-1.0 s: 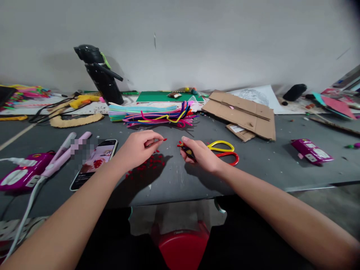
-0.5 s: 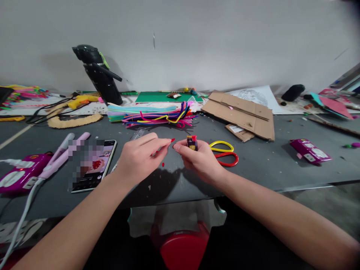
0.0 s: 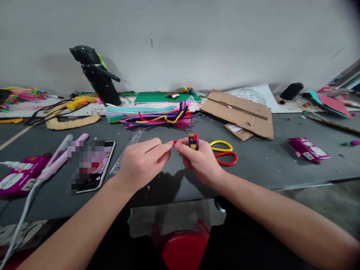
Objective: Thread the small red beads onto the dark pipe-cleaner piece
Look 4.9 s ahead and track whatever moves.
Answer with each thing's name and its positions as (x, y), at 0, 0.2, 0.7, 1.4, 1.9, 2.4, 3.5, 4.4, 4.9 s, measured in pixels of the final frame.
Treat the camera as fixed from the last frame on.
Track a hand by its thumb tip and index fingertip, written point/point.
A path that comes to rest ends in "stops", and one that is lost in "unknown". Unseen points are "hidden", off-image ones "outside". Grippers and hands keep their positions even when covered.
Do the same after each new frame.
dark lighter with red button: (193, 143) (194, 143) (194, 143) (186, 152) stops
left hand: (167, 150)/(172, 147) (168, 151)/(174, 146) (176, 149)/(175, 147) (173, 144)/(171, 146) (169, 150)/(171, 151) (168, 150)/(172, 150) (169, 150)/(172, 150) (165, 149)/(171, 149) (165, 149)/(171, 148)
right hand: (176, 143)/(178, 149) (177, 144)/(178, 149) (177, 145)/(178, 149) (182, 138)/(181, 158) (182, 145)/(183, 162) (182, 145)/(183, 162) (182, 143)/(184, 163) (183, 139)/(184, 161) (182, 142)/(184, 162)

